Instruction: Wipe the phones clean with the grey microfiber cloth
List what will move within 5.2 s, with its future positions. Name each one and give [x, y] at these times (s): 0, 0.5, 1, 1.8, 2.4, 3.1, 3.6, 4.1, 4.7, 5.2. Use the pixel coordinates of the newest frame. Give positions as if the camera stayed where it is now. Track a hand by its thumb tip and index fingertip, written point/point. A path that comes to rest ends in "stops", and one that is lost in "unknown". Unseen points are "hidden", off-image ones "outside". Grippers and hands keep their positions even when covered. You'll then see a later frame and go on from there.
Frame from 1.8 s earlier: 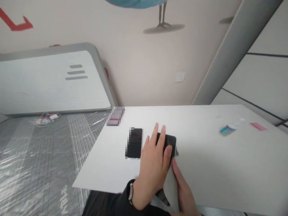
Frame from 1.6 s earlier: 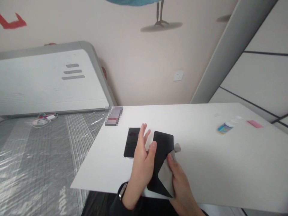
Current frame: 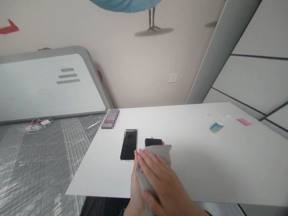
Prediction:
black smartphone: [153, 143] [154, 151] [155, 159] [167, 159] stops
lavender smartphone: [129, 145] [129, 145] [129, 145] [129, 143] [130, 145] [138, 147] [140, 141] [139, 146] [140, 148] [136, 139]
grey microfiber cloth: [158, 158] [154, 159] [162, 185] [181, 175] [205, 165] [203, 148] stops
clear phone case: [128, 160] [128, 160] [128, 160] [135, 144] [136, 146] [139, 156] [140, 148] [139, 154] [140, 156] [137, 148]
left hand: [138, 157]/[146, 144] [140, 149]/[157, 141] [146, 145]/[160, 141] [140, 157]/[133, 142] [133, 156]/[123, 138] [135, 155]/[136, 138] [130, 142]/[140, 125] [127, 145]/[141, 127] [128, 145]/[141, 129] [128, 141]/[134, 120]
right hand: [140, 185]/[140, 150] [147, 180]/[150, 149] [177, 201]/[158, 189] [191, 175]/[179, 167] [214, 152]/[203, 147] [154, 136]/[148, 132] [150, 138]/[143, 138] [150, 144]/[142, 142] [153, 149]/[141, 146] [148, 143]/[142, 140]

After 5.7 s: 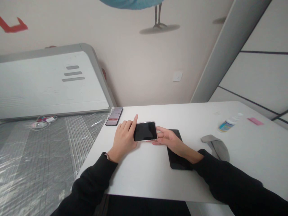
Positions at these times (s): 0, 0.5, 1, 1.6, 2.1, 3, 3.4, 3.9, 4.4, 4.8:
lavender smartphone: [145, 131] [146, 132] [146, 132] [144, 136] [142, 131] [126, 124] [130, 127] [141, 134] [145, 139] [141, 137]
grey microfiber cloth: [217, 146] [217, 146] [217, 146] [217, 146] [217, 146] [217, 146] [217, 146] [210, 136] [159, 132] [144, 130]
clear phone case: [146, 140] [148, 141] [147, 141] [156, 135] [153, 135] [155, 124] [158, 122] stops
left hand: [133, 134]/[137, 115] [134, 135]/[139, 116] [135, 137]/[140, 117] [150, 154]/[147, 121] [145, 140]/[144, 122] [118, 115]/[131, 115] [123, 120]/[136, 117] [135, 125]/[146, 123] [144, 128]/[152, 129] [150, 137]/[147, 130]
right hand: [153, 141]/[148, 131] [156, 143]/[150, 134] [155, 143]/[151, 135] [154, 142]/[153, 136] [154, 134]/[149, 132] [166, 118]/[170, 114] [218, 122]/[217, 121] [207, 124]/[206, 129] [163, 126]/[158, 123] [149, 129]/[151, 127]

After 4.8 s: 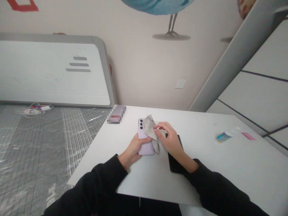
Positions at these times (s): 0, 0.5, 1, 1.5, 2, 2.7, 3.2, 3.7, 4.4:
lavender smartphone: [145, 137] [145, 137] [146, 138] [146, 138] [147, 139] [146, 155] [139, 141] [139, 130] [142, 126]
grey microfiber cloth: [151, 131] [162, 132] [163, 135] [158, 131] [160, 133] [151, 135] [148, 139] [143, 149] [143, 140]
left hand: [154, 139]/[151, 131] [153, 136]/[151, 131] [153, 135]/[150, 132] [158, 139]/[154, 132] [157, 137]/[153, 133] [141, 125]/[151, 134] [135, 125]/[151, 128] [129, 121]/[146, 122] [131, 122]/[150, 125]
right hand: [153, 131]/[155, 129] [162, 125]/[158, 133] [159, 130]/[158, 136] [151, 137]/[155, 139] [157, 131]/[162, 142] [150, 148]/[145, 147] [145, 164]/[144, 153] [143, 173]/[142, 159] [142, 161]/[136, 144]

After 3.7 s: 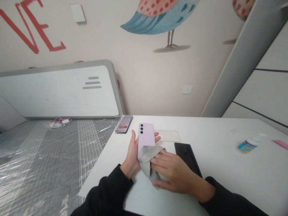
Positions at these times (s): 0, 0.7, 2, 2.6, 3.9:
lavender smartphone: [146, 139] [149, 135] [147, 145] [149, 147] [151, 160]
grey microfiber cloth: [149, 160] [149, 150] [156, 148] [160, 145] [156, 146]
left hand: [136, 131]/[153, 131] [137, 132]/[157, 134] [138, 131]/[156, 130] [141, 132]/[159, 132] [144, 132]/[162, 134]
right hand: [150, 187]/[150, 172] [149, 174]/[143, 155] [158, 160]/[152, 141] [158, 159]/[154, 137] [153, 172]/[150, 141]

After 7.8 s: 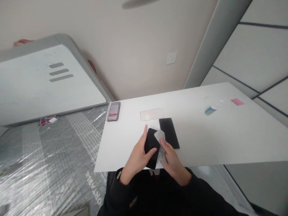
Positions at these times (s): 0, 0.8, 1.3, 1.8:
lavender smartphone: [152, 148] [147, 155] [144, 143] [148, 147]
grey microfiber cloth: [161, 144] [148, 142] [146, 166] [150, 168]
left hand: [155, 148]/[146, 125] [133, 140]/[149, 134] [131, 140]/[149, 135] [133, 141]/[152, 138]
right hand: [160, 137]/[152, 137] [142, 177]/[143, 140] [150, 207]/[138, 161] [153, 194]/[144, 166]

